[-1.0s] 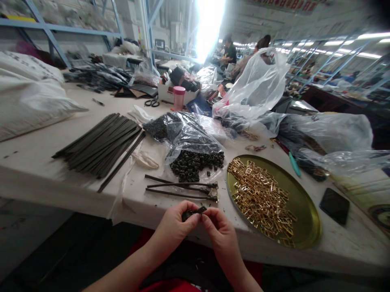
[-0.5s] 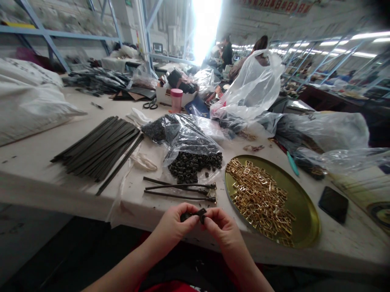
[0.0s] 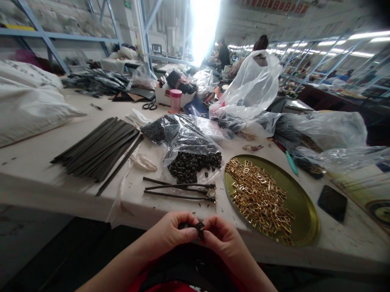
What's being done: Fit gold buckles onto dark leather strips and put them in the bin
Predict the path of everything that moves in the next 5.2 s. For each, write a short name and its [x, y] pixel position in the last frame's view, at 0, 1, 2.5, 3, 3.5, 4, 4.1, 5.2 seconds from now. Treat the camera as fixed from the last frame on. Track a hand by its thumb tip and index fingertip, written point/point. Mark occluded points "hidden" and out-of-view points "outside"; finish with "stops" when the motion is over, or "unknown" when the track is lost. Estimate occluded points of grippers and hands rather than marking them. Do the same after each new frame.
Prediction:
dark leather strip with gold buckle: [198, 227] [199, 223] [200, 235] [203, 224] [203, 217] [202, 222] [203, 223] hidden
left hand: [201, 232]/[199, 232] [197, 226]/[201, 227] [193, 237]/[194, 243] [197, 231]/[196, 238] [199, 223]/[197, 230] [201, 226]/[201, 235] [202, 227]/[203, 236] unknown
right hand: [202, 232]/[204, 233] [206, 228]/[206, 230] [206, 234]/[202, 231] [206, 225]/[207, 222] [208, 219]/[207, 220] [207, 224]/[205, 220] [207, 226]/[206, 221] unknown

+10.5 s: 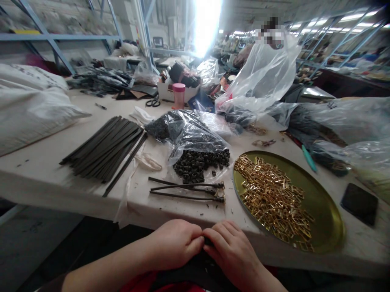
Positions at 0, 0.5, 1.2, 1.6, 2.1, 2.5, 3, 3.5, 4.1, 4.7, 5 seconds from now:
dark leather strip with gold buckle: [206, 241] [200, 188] [190, 185] stops
dark leather strip: [127, 161] [127, 161] [158, 169] [217, 234] [215, 237] [209, 234] [208, 242] [205, 244] [205, 235] [203, 220] [198, 211]
left hand: [204, 239]/[197, 253] [181, 187]/[183, 184] [153, 181]/[152, 179] [210, 252]/[209, 248] [217, 249]/[214, 242] [214, 239]/[209, 241] [210, 248]/[207, 251] [203, 255]/[204, 254] [199, 241]/[204, 243] [199, 229]/[203, 226] [193, 208]/[193, 220]
right hand: [206, 243]/[203, 237] [208, 200]/[212, 185] [231, 200]/[229, 187] [225, 225]/[230, 240] [219, 224]/[220, 240] [212, 235]/[209, 237] [210, 241]/[204, 240] [216, 241]/[214, 249] [211, 225]/[208, 223] [207, 208]/[207, 210] [221, 179]/[219, 180]

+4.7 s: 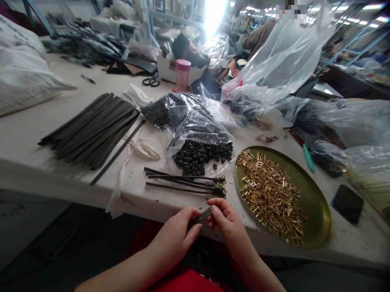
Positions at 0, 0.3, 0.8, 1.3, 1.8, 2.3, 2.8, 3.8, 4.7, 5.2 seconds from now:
dark leather strip: [202, 216] [198, 206] [188, 206] [204, 219] [212, 234] [208, 231] [206, 243] [220, 226] [207, 209] [200, 214]
small dark leather loop: hidden hidden hidden [220, 220] [226, 232] [220, 231] [216, 241] [214, 228] hidden hidden
left hand: [199, 226]/[202, 222] [194, 204]/[193, 216] [191, 208]/[200, 207] [204, 226]/[207, 236] [208, 242]/[209, 254] [204, 239]/[205, 252] [200, 248]/[200, 263] [215, 235]/[216, 234] [213, 223]/[208, 223] [208, 226]/[201, 229]
right hand: [209, 205]/[208, 205] [225, 175]/[222, 175] [217, 166]/[216, 165] [224, 221]/[219, 212] [230, 235]/[225, 223] [220, 231]/[218, 225] [218, 240]/[210, 235] [226, 225]/[219, 223] [215, 230]/[214, 226] [209, 232]/[203, 225]

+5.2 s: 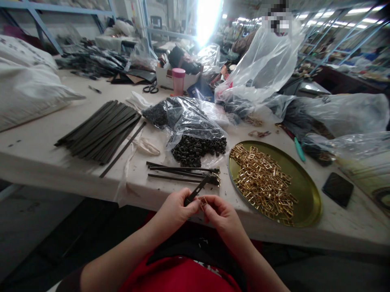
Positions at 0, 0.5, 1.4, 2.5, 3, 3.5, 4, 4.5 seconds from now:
dark leather strip: [195, 193] [201, 190] [201, 201] [200, 197] [203, 200] [199, 196] [197, 196] [200, 199]
gold buckle: [204, 204] [204, 204] [204, 220] [201, 210] [202, 217] [207, 210] stops
left hand: [201, 201]/[196, 206] [205, 202]/[205, 206] [207, 220]/[201, 223] [206, 211]/[203, 217] [208, 220]/[200, 225] [209, 211]/[203, 216] [204, 212]/[202, 217] [204, 212]/[200, 217]
right hand: [201, 205]/[197, 202] [205, 202]/[199, 197] [204, 217]/[208, 216] [200, 219]/[206, 219] [204, 214]/[202, 215] [207, 208]/[208, 208] [209, 210]/[208, 213] [209, 209]/[208, 215]

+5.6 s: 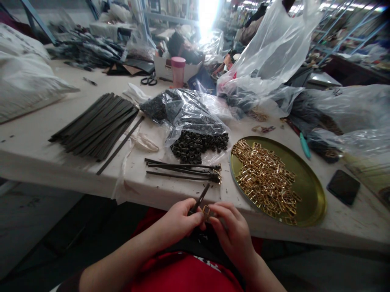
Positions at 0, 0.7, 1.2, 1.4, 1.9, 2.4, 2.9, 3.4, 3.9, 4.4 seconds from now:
dark leather strip: [200, 200] [197, 194] [196, 192] [196, 192] [200, 194] [204, 197] [209, 203] [200, 193] [204, 197] [201, 195]
gold buckle: [206, 213] [204, 206] [203, 207] [204, 208] [203, 204] stops
left hand: [208, 214]/[205, 219] [206, 205]/[202, 206] [204, 202]/[201, 207] [205, 204]/[202, 208] [200, 204]/[198, 206] [201, 203]/[199, 208] [199, 208]/[199, 212] stops
right hand: [213, 217]/[208, 208] [205, 207]/[207, 204] stops

